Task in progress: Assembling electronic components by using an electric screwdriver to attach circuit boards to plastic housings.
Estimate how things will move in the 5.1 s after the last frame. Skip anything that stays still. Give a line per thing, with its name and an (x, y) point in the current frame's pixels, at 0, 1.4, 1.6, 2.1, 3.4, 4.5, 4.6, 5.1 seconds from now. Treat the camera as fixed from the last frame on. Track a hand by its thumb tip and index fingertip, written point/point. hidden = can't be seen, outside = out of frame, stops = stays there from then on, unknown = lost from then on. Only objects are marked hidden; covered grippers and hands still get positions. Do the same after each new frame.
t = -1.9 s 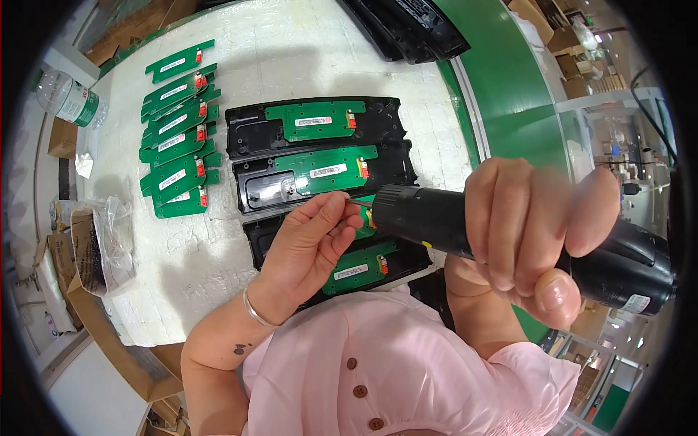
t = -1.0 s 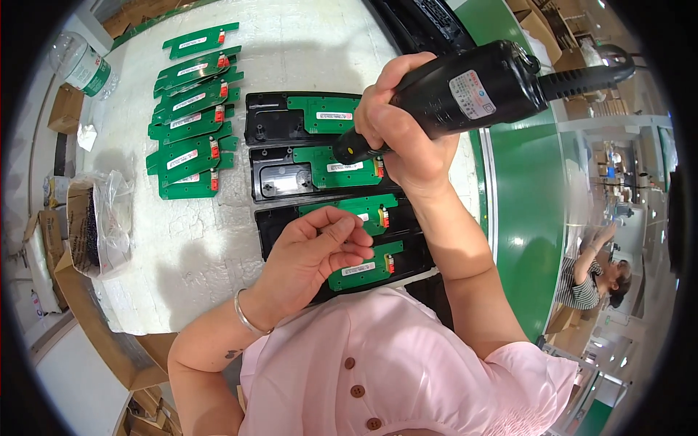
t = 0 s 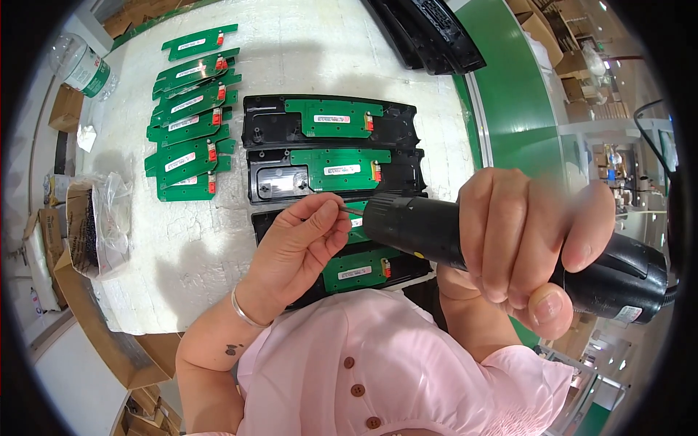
black electric screwdriver: (513, 249) (509, 221) (503, 236) (405, 73) (487, 251) (456, 168) (498, 235) (516, 225)
left hand: (322, 204)/(336, 199) (306, 192)/(323, 190) (306, 189)/(324, 192) (323, 220)/(352, 218) (303, 205)/(324, 203) (320, 216)/(334, 207) (319, 211)/(335, 205) (361, 215)/(389, 214)
right hand: (530, 303)/(582, 248) (536, 282)/(593, 230) (525, 307)/(580, 236) (328, 96)/(334, 61) (523, 294)/(562, 234) (380, 182)/(400, 138) (472, 258)/(516, 195) (496, 236)/(532, 187)

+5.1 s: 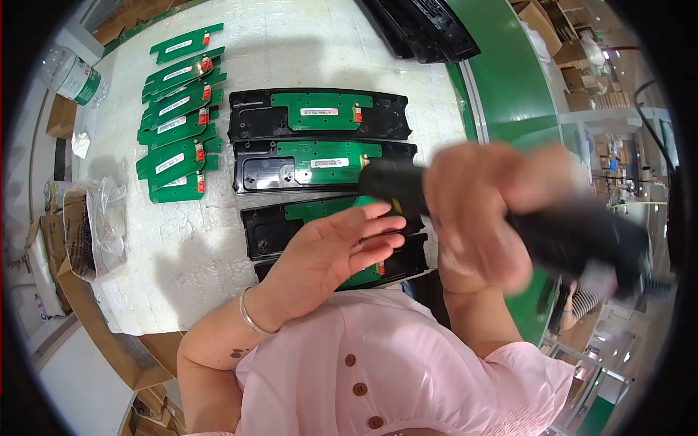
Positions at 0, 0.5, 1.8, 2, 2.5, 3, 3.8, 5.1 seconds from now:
black electric screwdriver: (507, 218) (464, 91) (490, 161) (483, 153) (473, 147) (528, 265) (492, 115) (506, 260)
handful of small black screws: hidden hidden (358, 241) hidden hidden hidden hidden (362, 255)
left hand: (349, 209)/(379, 207) (347, 226)/(366, 225) (353, 219)/(377, 218) (354, 224)/(373, 225) (352, 222)/(366, 220) (351, 209)/(368, 211) (351, 220)/(369, 222) (362, 226)/(387, 234)
right hand: (484, 231)/(525, 175) (414, 91)/(419, 65) (446, 158)/(463, 119) (430, 153)/(448, 118) (412, 151)/(428, 124) (538, 318)/(583, 282) (451, 111)/(459, 93) (495, 289)/(528, 242)

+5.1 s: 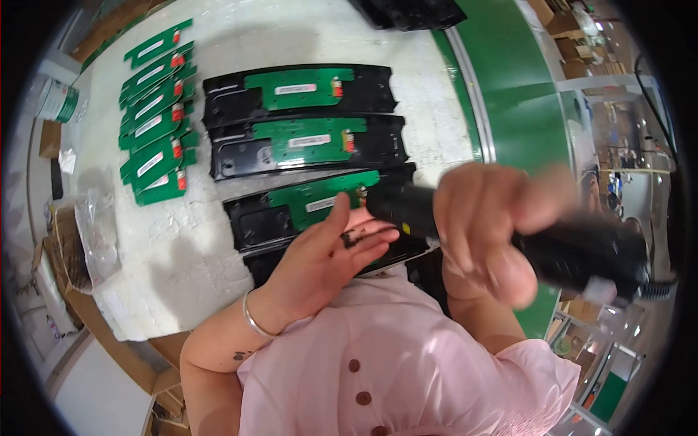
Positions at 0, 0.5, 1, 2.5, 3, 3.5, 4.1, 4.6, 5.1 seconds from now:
black electric screwdriver: (507, 235) (473, 167) (475, 178) (463, 202) (516, 271) (497, 304) (481, 236) (474, 238) (517, 299)
handful of small black screws: (349, 239) hidden hidden (312, 246) (332, 253) (353, 260) hidden hidden hidden
left hand: (346, 207)/(374, 213) (328, 208)/(351, 212) (333, 205)/(345, 205) (338, 239)/(348, 235) (332, 223)/(346, 218) (345, 222)/(375, 227) (345, 252)/(359, 247) (340, 235)/(353, 232) (352, 223)/(367, 228)
right hand: (495, 272)/(533, 212) (414, 165)/(428, 120) (388, 193)/(416, 152) (383, 208)/(409, 176) (476, 312)/(518, 248) (484, 355)/(540, 316) (425, 240)/(450, 198) (409, 249)/(440, 212) (515, 364)/(564, 331)

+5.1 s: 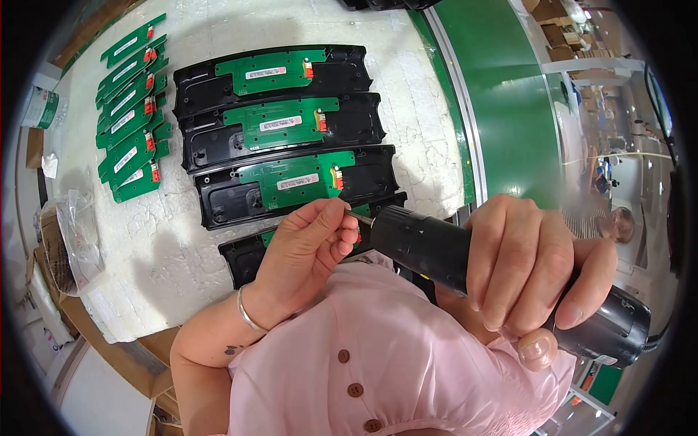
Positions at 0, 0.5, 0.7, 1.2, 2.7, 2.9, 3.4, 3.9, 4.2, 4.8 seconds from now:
black electric screwdriver: (508, 278) (494, 171) (488, 154) (474, 130) (532, 282) (475, 236) (417, 199) (381, 217) (460, 295) (361, 202)
left hand: (328, 204)/(344, 209) (343, 205)/(367, 202) (343, 215)/(363, 206) (335, 214)/(351, 217) (293, 198)/(314, 214) (304, 210)/(347, 207) (306, 250)/(314, 258) (294, 242)/(305, 235) (293, 225)/(307, 224) (296, 246)/(322, 231)
right hand: (509, 352)/(565, 314) (462, 165)/(485, 123) (447, 146)/(462, 112) (417, 133)/(436, 103) (500, 334)/(564, 290) (456, 281)/(506, 211) (355, 211)/(377, 153) (306, 241)/(339, 194) (481, 406)/(544, 353) (313, 228)/(320, 176)

